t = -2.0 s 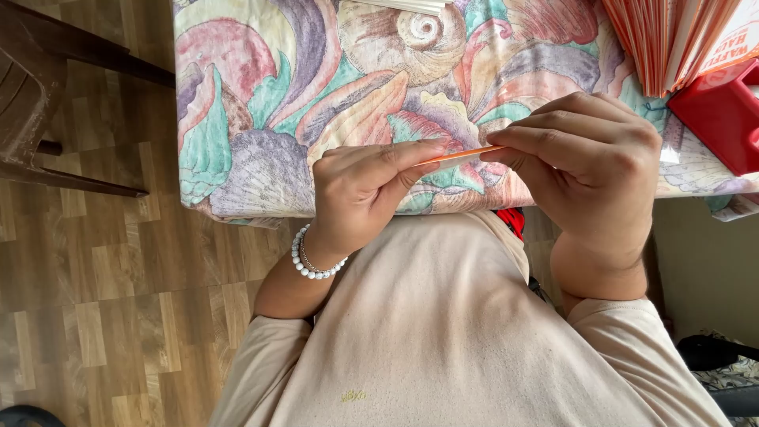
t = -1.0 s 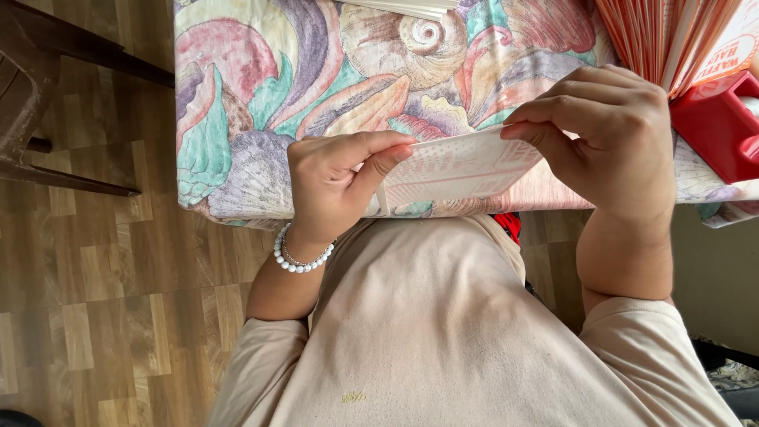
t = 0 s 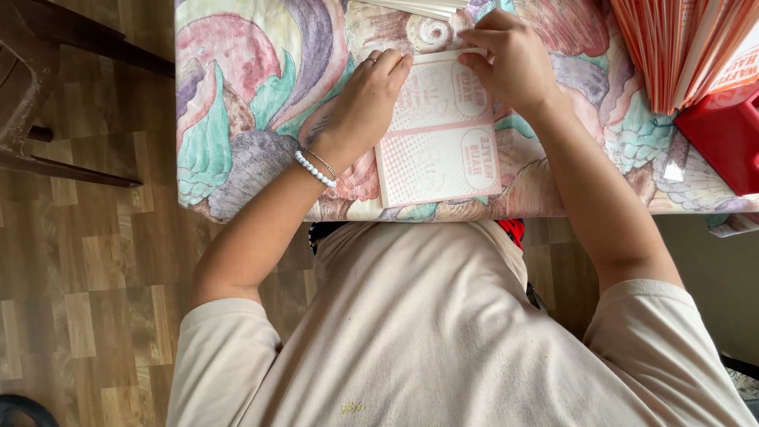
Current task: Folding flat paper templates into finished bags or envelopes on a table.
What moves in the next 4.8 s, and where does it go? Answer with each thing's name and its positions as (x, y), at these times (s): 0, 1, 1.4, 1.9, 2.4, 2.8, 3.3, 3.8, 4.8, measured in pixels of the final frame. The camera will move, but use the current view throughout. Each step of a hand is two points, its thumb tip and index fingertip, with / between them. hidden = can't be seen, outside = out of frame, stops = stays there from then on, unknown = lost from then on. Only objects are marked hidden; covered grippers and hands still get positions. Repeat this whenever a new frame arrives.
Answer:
orange and white Waffle Haus paper bag template: (436, 128) (435, 127) (434, 126) (437, 125) (459, 115) (457, 112) (443, 162) (460, 172) (422, 198)
left hand: (380, 80)/(410, 55) (390, 77)/(421, 53) (397, 64)/(420, 59) (405, 62)/(410, 61) (388, 128)/(393, 114) (383, 121)/(386, 107) (378, 118)/(382, 112) (405, 130)/(403, 62) (423, 173)/(415, 143)
right hand: (464, 55)/(461, 34) (473, 57)/(438, 48) (516, 41)/(493, 32) (475, 114)/(500, 64) (493, 106)/(503, 96) (503, 120)/(513, 88) (525, 163)/(528, 141) (453, 142)/(465, 66) (459, 175)/(470, 168)

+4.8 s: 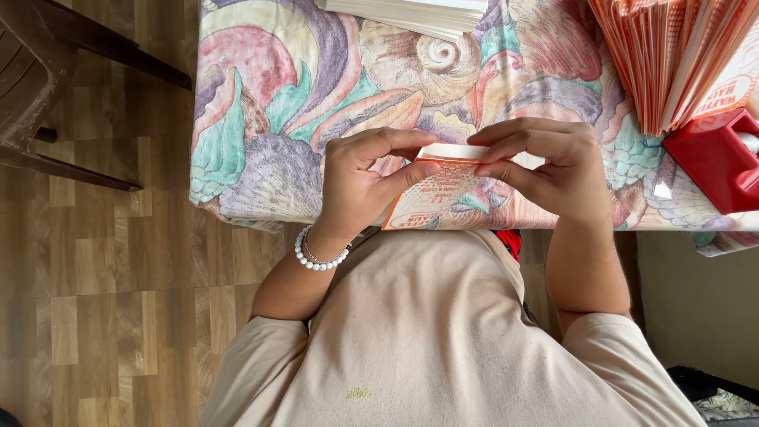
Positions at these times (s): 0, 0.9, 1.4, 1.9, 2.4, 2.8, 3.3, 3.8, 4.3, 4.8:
orange and white Waffle Haus paper bag template: (436, 187) (427, 182) (427, 188) (448, 132) (440, 123) (453, 117) stops
left hand: (439, 163)/(433, 134) (424, 149)/(420, 132) (411, 146)/(402, 125) (404, 101)/(404, 93) (380, 130)/(378, 130) (399, 143)/(411, 115) (403, 151)/(410, 108) stops
right hand: (472, 168)/(482, 161) (473, 170)/(484, 160) (483, 156)/(505, 102) (421, 133)/(455, 94) (395, 148)/(394, 146) (420, 160)/(419, 157) (425, 152)/(417, 155) (409, 112)/(410, 88) (495, 86)/(506, 68) (466, 138)/(452, 140)

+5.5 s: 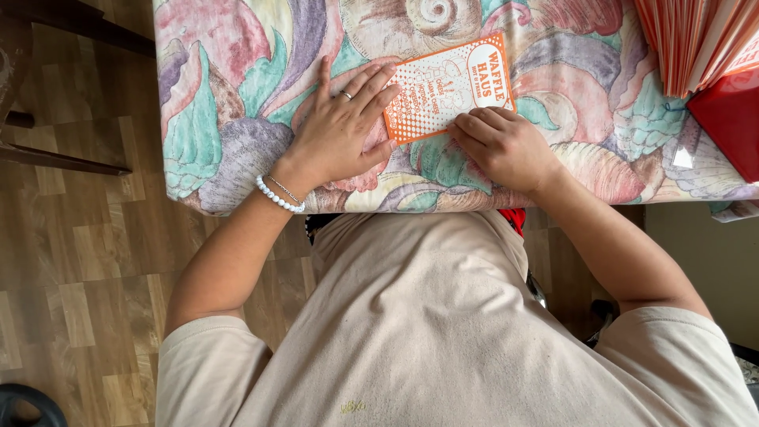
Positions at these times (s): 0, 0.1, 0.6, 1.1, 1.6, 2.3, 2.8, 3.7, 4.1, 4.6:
orange and white Waffle Haus paper bag template: (446, 89) (446, 88) (441, 93) (432, 100) outside outside stops
left hand: (398, 142)/(399, 85) (397, 142)/(400, 85) (396, 144)/(397, 89) (392, 140)/(399, 95) (386, 125)/(359, 45) (381, 110)/(350, 33) (361, 63)/outside outside outside outside
right hand: (461, 136)/(453, 128) (460, 134)/(450, 128) (448, 68)/(449, 48) (420, 77)/(422, 31) outside outside outside outside outside outside

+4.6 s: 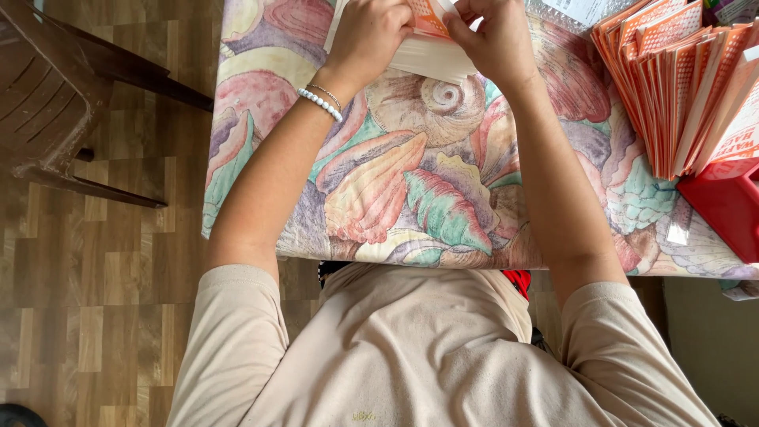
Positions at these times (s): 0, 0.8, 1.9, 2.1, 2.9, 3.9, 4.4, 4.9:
orange and white Waffle Haus paper bag template: (436, 9) (409, 5) (451, 142) (448, 149) (452, 155) (452, 159) (461, 204) (440, 173)
left hand: (412, 28)/(398, 37) (434, 17)/outside (409, 119)/(402, 103) (393, 124)/(388, 105) (386, 138)/(390, 122) (381, 139)/(390, 130) (417, 130)/(432, 134) (386, 146)/(366, 93)
right hand: (451, 17)/(467, 36) (448, 5)/(453, 29) (491, 130)/(527, 117) (495, 134)/(526, 108) (503, 153)/(528, 127) (495, 151)/(520, 129) (456, 167)/(555, 60) (506, 134)/(535, 97)

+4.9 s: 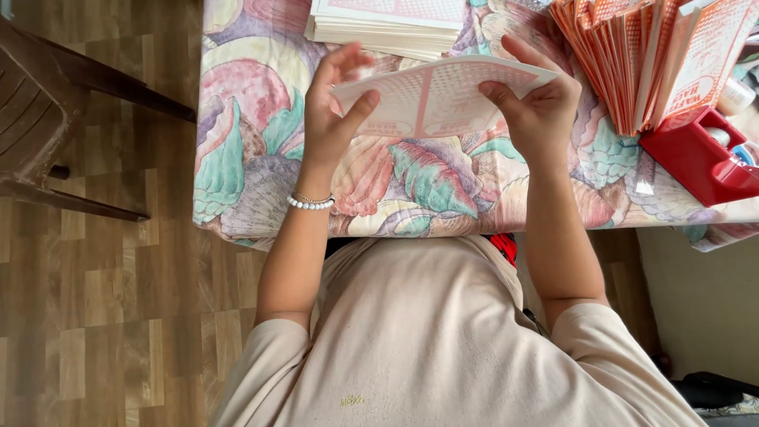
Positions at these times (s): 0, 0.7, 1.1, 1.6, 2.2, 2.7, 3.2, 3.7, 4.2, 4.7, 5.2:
orange and white Waffle Haus paper bag template: (427, 98) (426, 94) (425, 97) (434, 172) (441, 149) stops
left hand: (374, 92)/(352, 46) (365, 83)/(368, 64) (364, 84)/(369, 79) (376, 153)/(384, 141) (370, 100)/(379, 90) (380, 102)/(388, 94) (385, 107)/(389, 101) (382, 106)/(379, 108) (391, 106)/(370, 114) (386, 102)/(386, 107) (350, 93)/(365, 84)
right hand: (483, 83)/(506, 44) (476, 92)/(504, 52) (453, 69)/(473, 16) (465, 87)/(462, 97) (443, 83)/(439, 89) (443, 84)/(440, 93) (452, 91)/(434, 88) (449, 97)/(427, 98) (441, 104)/(417, 97) (444, 103)/(412, 101) (441, 105)/(411, 100)

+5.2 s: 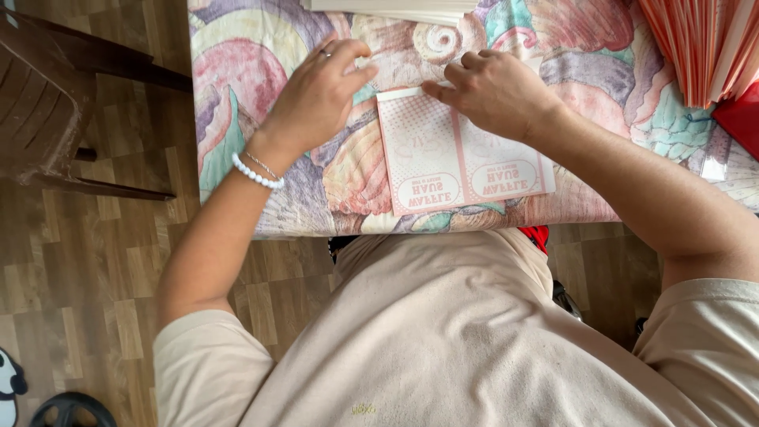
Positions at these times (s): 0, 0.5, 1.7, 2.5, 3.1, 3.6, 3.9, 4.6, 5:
left hand: (354, 88)/(371, 76) (406, 112)/(429, 77) (415, 115)/(436, 91) (445, 103)/(474, 65) (448, 110)/(475, 76) (451, 114)/(477, 77) (452, 114)/(473, 80) (455, 105)/(484, 72) (456, 100)/(481, 77)
right hand: (463, 90)/(426, 85) (454, 88)/(469, 92) (485, 82)/(486, 80) (501, 74)/(503, 75) (512, 76)/(511, 83) (505, 75)/(514, 89) (517, 78)/(514, 89) (524, 67)/(530, 83) (525, 68)/(530, 86)

